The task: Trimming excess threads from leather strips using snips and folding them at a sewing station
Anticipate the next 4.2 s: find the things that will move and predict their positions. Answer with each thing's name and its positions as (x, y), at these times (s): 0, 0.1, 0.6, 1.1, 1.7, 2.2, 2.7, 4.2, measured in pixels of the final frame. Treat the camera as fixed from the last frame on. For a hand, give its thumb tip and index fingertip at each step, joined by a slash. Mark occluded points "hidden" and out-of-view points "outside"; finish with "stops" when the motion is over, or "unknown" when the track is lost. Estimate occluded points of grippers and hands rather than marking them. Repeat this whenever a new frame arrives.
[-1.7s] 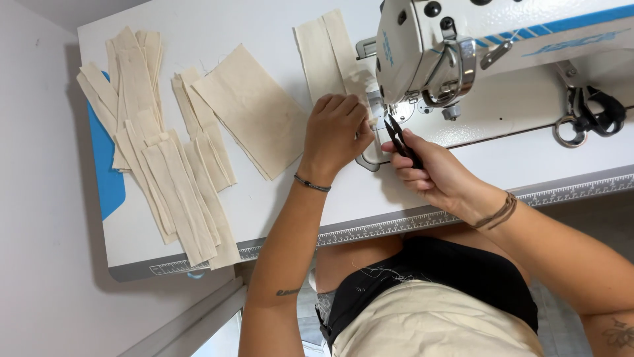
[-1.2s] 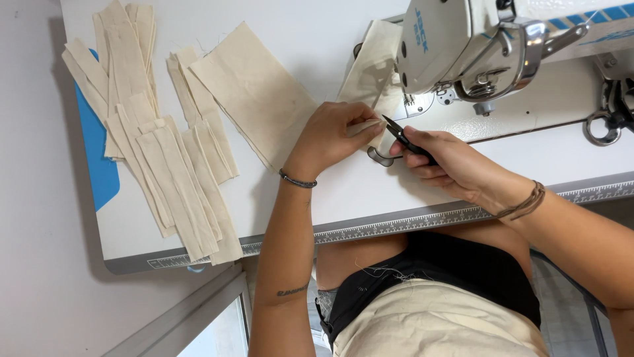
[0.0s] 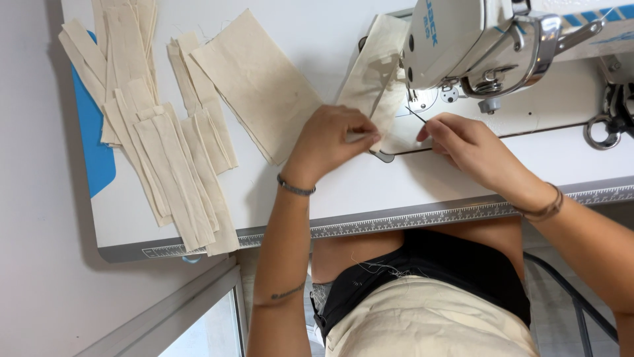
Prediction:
black thread snips: (428, 125) (449, 134) (455, 142) (458, 177) (438, 192) (428, 180) (432, 184) (533, 132)
cream stitched fabric strip: (377, 81) (374, 93) (359, 151) (368, 197) (372, 215) (382, 219) (383, 218) (393, 187)
left hand: (379, 138)/(377, 135) (378, 160)/(375, 164) (370, 222)/(375, 227) (405, 218)/(404, 187) (388, 187)/(370, 188) (401, 197)/(407, 178) (405, 204)/(403, 167) (329, 180)/(304, 167)
right hand: (431, 120)/(423, 146) (444, 137)/(445, 148) (447, 151)/(460, 138) (443, 183)/(451, 177) (439, 197)/(437, 207) (430, 178)/(431, 201) (424, 185)/(429, 201) (456, 151)/(471, 131)

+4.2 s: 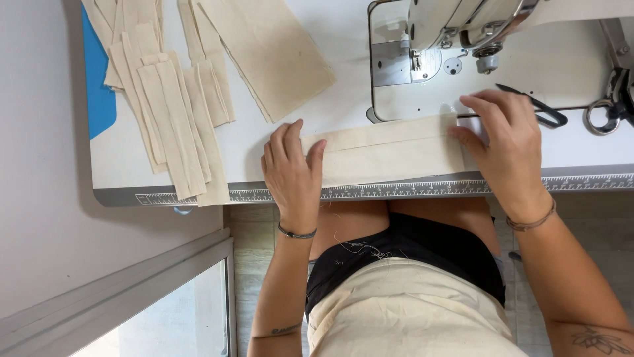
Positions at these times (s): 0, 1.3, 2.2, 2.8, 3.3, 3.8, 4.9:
cream stitched fabric strip: (384, 152) (388, 154) (403, 148) (414, 149) (418, 150) (402, 161) (399, 161)
left hand: (323, 139)/(300, 124) (336, 169)/(334, 171) (430, 182)/(411, 146) (410, 140)/(415, 118) (408, 143)/(416, 116) (445, 128)/(400, 123) (420, 162)/(398, 115)
right hand: (451, 121)/(468, 100) (454, 158)/(448, 155) (435, 145)/(447, 125) (429, 170)/(455, 150) (445, 200)/(467, 178) (423, 211)/(411, 193) (414, 135)/(407, 112)

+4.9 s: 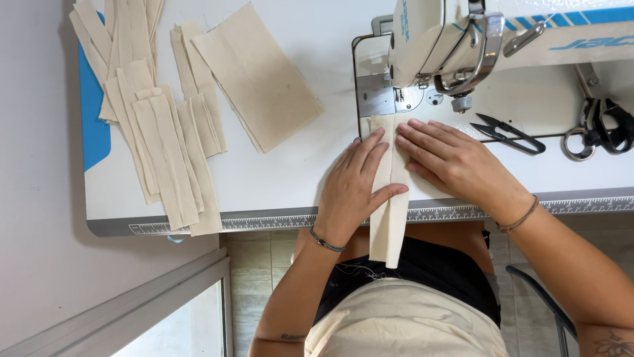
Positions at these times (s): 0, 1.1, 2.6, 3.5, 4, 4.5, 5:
cream stitched fabric strip: (389, 188) (387, 190) (386, 192) (389, 197) (389, 191) (390, 173) (388, 168)
left hand: (410, 189)/(387, 144) (395, 170)/(387, 150) (384, 174)/(388, 139) (394, 179)/(391, 153) (393, 158)/(393, 132) (394, 141)/(396, 110) (391, 134)/(396, 105)
right hand: (403, 163)/(395, 141) (405, 162)/(400, 145) (409, 161)/(395, 145) (404, 156)/(391, 135) (430, 141)/(426, 98) (406, 138)/(403, 120) (405, 138)/(400, 113)

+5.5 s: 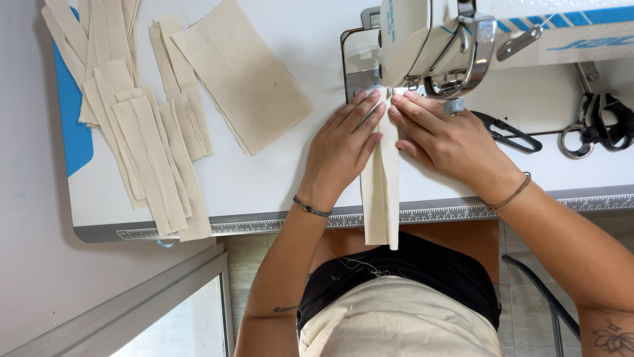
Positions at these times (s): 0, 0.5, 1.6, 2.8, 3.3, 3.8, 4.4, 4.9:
left hand: (383, 133)/(387, 103) (386, 191)/(382, 170) (377, 246)/(381, 242) (372, 219)/(394, 202) (382, 196)/(380, 191) (392, 196)/(385, 190) (402, 196)/(408, 154) (397, 198)/(407, 154)
right hand: (397, 140)/(394, 114) (393, 208)/(391, 169) (414, 233)/(402, 228) (403, 237)/(396, 233) (409, 239)/(400, 238) (405, 241)/(396, 235) (418, 245)/(405, 239) (411, 247)/(398, 241)

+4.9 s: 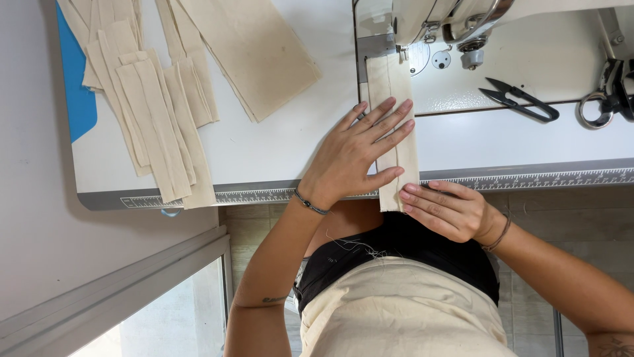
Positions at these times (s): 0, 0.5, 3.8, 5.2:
cream stitched fabric strip: (394, 134) (393, 131) (392, 133) (388, 105)
left hand: (405, 169)/(418, 122) (410, 144)/(413, 100) (422, 114)/(415, 72) (411, 101)/(408, 66)
right hand: (418, 215)/(405, 210) (416, 216)/(399, 212) outside (396, 195)/(401, 153)

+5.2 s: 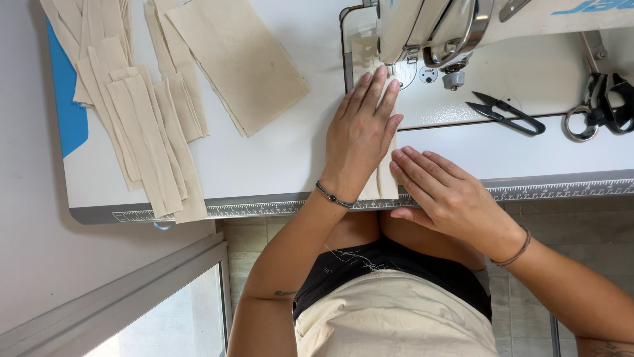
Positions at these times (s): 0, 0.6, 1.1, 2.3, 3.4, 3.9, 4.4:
cream stitched fabric strip: (377, 119) (376, 102) (377, 86) (371, 51) (371, 36) (371, 27) (366, 20)
left hand: (401, 114)/(397, 80) (396, 106)/(398, 79) (398, 107)/(398, 81) (387, 107)/(387, 77) stops
right hand: (387, 209)/(392, 167) (385, 195)/(391, 149) (383, 188)/(393, 133) (380, 162)/(393, 101) (380, 158)/(392, 99) (381, 160)/(390, 101) (379, 159)/(390, 90)

